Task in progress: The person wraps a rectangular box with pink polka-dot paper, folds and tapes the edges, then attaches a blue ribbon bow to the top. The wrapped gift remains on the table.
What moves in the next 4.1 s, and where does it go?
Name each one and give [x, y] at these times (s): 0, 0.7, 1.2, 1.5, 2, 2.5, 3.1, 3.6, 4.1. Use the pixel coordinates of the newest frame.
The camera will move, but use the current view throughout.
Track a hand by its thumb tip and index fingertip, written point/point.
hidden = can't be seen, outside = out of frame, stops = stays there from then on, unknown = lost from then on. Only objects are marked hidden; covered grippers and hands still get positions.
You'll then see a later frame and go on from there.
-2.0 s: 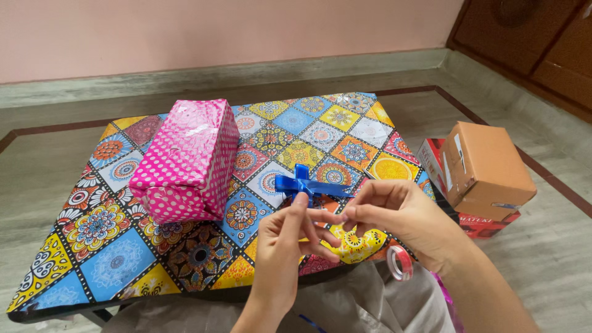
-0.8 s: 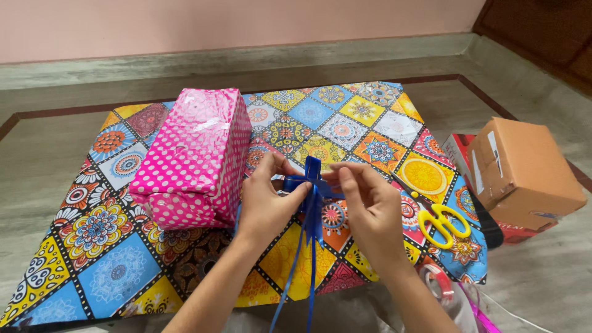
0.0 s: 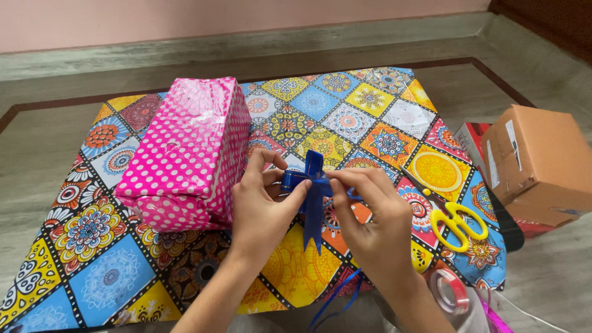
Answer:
left hand: [307, 181]/[285, 166] [311, 183]/[292, 168] [310, 183]/[292, 171] [310, 183]/[291, 171] [307, 183]/[293, 170] [304, 187]/[318, 177] [313, 191]/[319, 180] [310, 192]/[316, 176] [317, 190]/[317, 175]
right hand: [335, 186]/[332, 172] [328, 195]/[325, 170] [332, 189]/[333, 175] [324, 199]/[326, 183] [320, 197]/[321, 187] [327, 189]/[327, 180] [329, 192]/[324, 185] [341, 180]/[336, 174] [329, 193]/[328, 187]

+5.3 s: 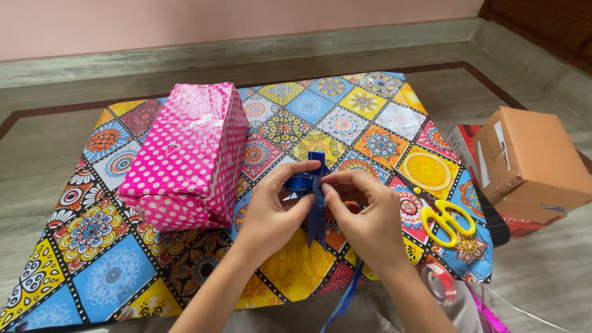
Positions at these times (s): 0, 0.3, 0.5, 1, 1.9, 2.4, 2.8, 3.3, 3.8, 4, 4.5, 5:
blue ribbon bow: [315, 183] [315, 183] [315, 183] [319, 184] [315, 184] [319, 176] [324, 167] [300, 150] [278, 154] [240, 141] [178, 92] [226, 111]
pink polka-dot wrapped box: [186, 155] [186, 155] [186, 155] [186, 155] [186, 155] [186, 155] [186, 155] [186, 155] [186, 155] [186, 155] [186, 155] [235, 156]
left hand: [314, 197]/[319, 166] [315, 195]/[319, 165] [314, 196]/[319, 166] [315, 198]/[325, 170] [306, 182]/[295, 161] [297, 170]/[294, 158] [318, 180]/[315, 167] [282, 167]/[289, 154] [271, 175]/[278, 167] [230, 162]/[239, 154] [132, 147]/[133, 127] [194, 163]/[186, 141]
right hand: [327, 189]/[324, 183] [325, 188]/[325, 187] [325, 186]/[325, 187] [328, 187]/[326, 187] [324, 190]/[327, 187] [333, 184]/[333, 182] [331, 182]/[335, 168] [328, 189]/[331, 169] [293, 183]/[286, 171] [255, 165]/[248, 154] [197, 96]/[202, 82] [232, 104]/[243, 92]

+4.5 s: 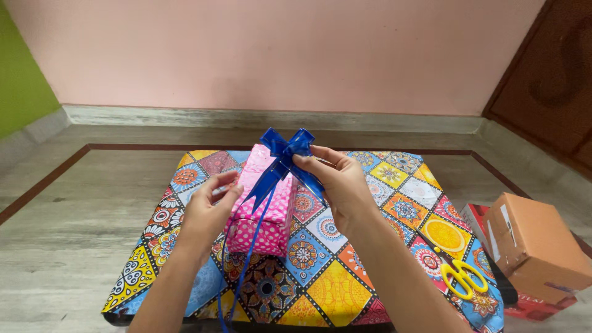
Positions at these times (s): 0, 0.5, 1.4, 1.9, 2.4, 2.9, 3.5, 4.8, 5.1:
blue ribbon bow: [286, 154] [299, 167] [298, 174] [299, 177] [301, 177] [302, 177] [300, 175] [295, 176] [295, 179]
pink polka-dot wrapped box: [264, 199] [300, 201] stops
left hand: [242, 185]/[238, 171] [278, 202]/[270, 186] [288, 180]/[291, 171] [290, 181]/[293, 174] [291, 182]/[295, 174] [294, 182]/[298, 176] [298, 177]/[294, 172] [279, 234]/[279, 234] [277, 283]/[279, 280]
right hand: [300, 159]/[299, 149] [306, 163]/[311, 155] [297, 171]/[312, 163] [302, 176]/[319, 173] [305, 174]/[314, 179] [307, 174]/[314, 178] [306, 173]/[315, 177] [311, 215]/[310, 210] [323, 196]/[317, 191]

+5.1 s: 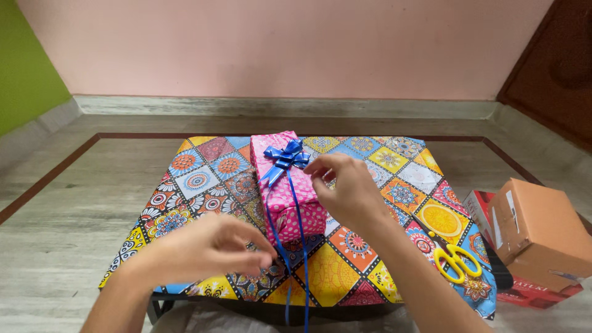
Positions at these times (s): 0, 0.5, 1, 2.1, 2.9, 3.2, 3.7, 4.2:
left hand: [262, 260]/[267, 258] [281, 147]/[259, 140] [282, 159]/[256, 141] [287, 158]/[292, 147] [281, 150]/[287, 142] [282, 146]/[281, 140] [288, 160]/[285, 145] [244, 181]/[252, 174]
right hand: [314, 176]/[308, 172] [290, 149]/[311, 144] [291, 156]/[305, 152] [313, 137]/[312, 128] [313, 157]/[297, 144] [312, 162]/[294, 153] [313, 167]/[296, 149] [323, 180]/[330, 174]

